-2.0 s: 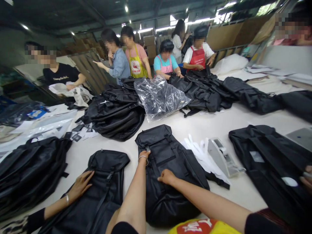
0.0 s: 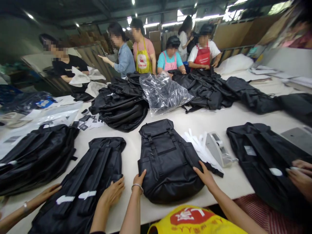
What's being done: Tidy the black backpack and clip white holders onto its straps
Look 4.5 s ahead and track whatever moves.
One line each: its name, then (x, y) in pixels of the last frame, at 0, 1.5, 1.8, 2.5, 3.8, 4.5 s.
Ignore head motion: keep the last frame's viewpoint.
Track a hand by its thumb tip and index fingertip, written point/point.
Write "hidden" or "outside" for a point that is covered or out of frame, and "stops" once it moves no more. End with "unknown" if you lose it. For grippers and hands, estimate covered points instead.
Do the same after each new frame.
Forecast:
black backpack: (168, 162) hidden (182, 160) (196, 162) (193, 174) (197, 165)
right hand: (196, 168)/(200, 162) (175, 146)/(173, 143) (183, 157)/(181, 155) (220, 163)/(218, 164) (215, 163)/(212, 161) (207, 149)/(206, 152)

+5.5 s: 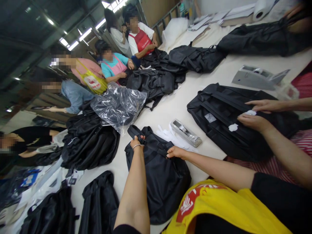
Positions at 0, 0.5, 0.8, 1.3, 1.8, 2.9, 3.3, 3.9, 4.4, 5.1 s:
black backpack: (158, 174) (158, 175) (158, 175) (154, 175) (148, 182) (144, 190) (148, 184) (146, 182) (146, 181) (135, 199)
left hand: (136, 136)/(137, 137) (137, 135)/(137, 136) (138, 140)/(137, 140) (136, 156)/(136, 157) (133, 207)/(128, 208) (120, 178)/(125, 180) (126, 171)/(129, 174) (127, 159)/(128, 162) (124, 161)/(127, 165) (141, 205)/(144, 201)
right hand: (167, 157)/(167, 158) (166, 156)/(166, 159) (166, 161)/(167, 165) (171, 169)/(170, 168) (158, 204)/(158, 202) (136, 192)/(141, 187) (140, 198)/(145, 200) (135, 199)/(138, 209) (138, 196)/(147, 199) (124, 178)/(124, 181)

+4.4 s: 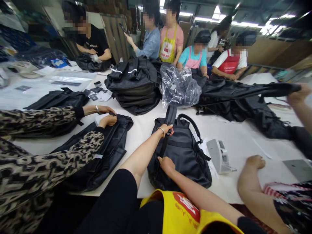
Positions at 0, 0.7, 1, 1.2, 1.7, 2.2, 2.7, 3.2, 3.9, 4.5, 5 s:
white strap holder: hidden hidden hidden hidden hidden hidden hidden hidden (211, 147) (222, 147) (170, 158)
left hand: (173, 125)/(172, 130) (178, 166)/(178, 165) (168, 147)/(169, 139) (172, 149)/(170, 146) (168, 150)/(169, 156) (175, 156)/(172, 153) (172, 154)/(170, 153) (169, 156)/(166, 153) (169, 158)/(165, 155) (170, 158)/(167, 155) (163, 149)/(164, 148)
right hand: (159, 157)/(161, 165) (187, 136)/(182, 138) (183, 145)/(178, 145) (182, 152)/(177, 151) (174, 160)/(173, 160) (172, 162)/(173, 152) (168, 162)/(168, 156) (207, 158)/(205, 157) (211, 151)/(208, 151) (221, 147)/(219, 147) (175, 158)/(173, 158)

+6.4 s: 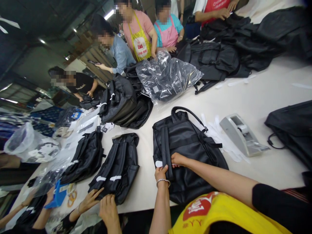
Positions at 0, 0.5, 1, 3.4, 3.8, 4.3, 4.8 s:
white strap holder: (163, 164) (166, 164) (162, 164) (168, 161) (168, 161) stops
left hand: (167, 165)/(163, 163) (168, 166)/(164, 162) (168, 167)/(161, 161) (169, 159)/(168, 162) unknown
right hand: (172, 163)/(172, 164) (169, 162)/(168, 163) (165, 163)/(166, 164) (168, 160)/(168, 160) unknown

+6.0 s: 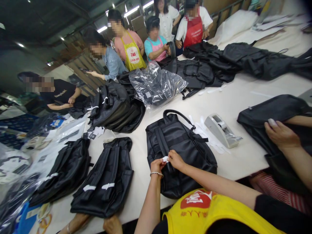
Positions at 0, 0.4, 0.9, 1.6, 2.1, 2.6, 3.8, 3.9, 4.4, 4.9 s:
black backpack: (179, 155) (179, 154) (178, 155) (178, 155) (179, 155) (186, 151) (176, 157) (176, 158) (174, 156) (173, 154)
left hand: (163, 159)/(163, 162) (166, 163)/(169, 162) (163, 160)/(163, 162) (164, 163)/(166, 158) (192, 151)/(194, 148) (200, 134)/(201, 135) (197, 146)/(197, 145) (198, 148)/(197, 146) (185, 143)/(184, 142) (181, 139)/(186, 140)
right hand: (169, 159)/(169, 160) (169, 159)/(171, 160) (167, 158)/(169, 160) (199, 139)/(202, 135) (195, 124)/(196, 126) (190, 114)/(192, 115) (197, 146)/(196, 144) (193, 141)/(193, 140) (206, 149)/(207, 151) (199, 151)/(201, 152)

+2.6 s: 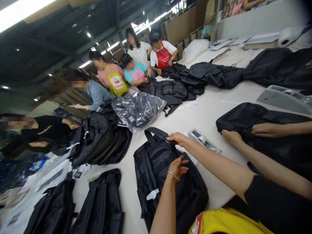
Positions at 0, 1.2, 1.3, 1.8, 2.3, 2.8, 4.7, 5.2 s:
black backpack: (169, 183) (161, 191) (161, 192) (161, 188) (159, 187) (158, 188) hidden hidden
left hand: (181, 159)/(183, 157) (181, 172)/(181, 171) (182, 174)/(181, 171) (171, 168)/(170, 168) (166, 166)/(171, 166) (177, 178)/(176, 172) unknown
right hand: (167, 139)/(169, 139) (177, 177)/(177, 173) (172, 172)/(173, 169) (186, 178)/(188, 179) (181, 181)/(184, 181) (180, 180)/(182, 181) unknown

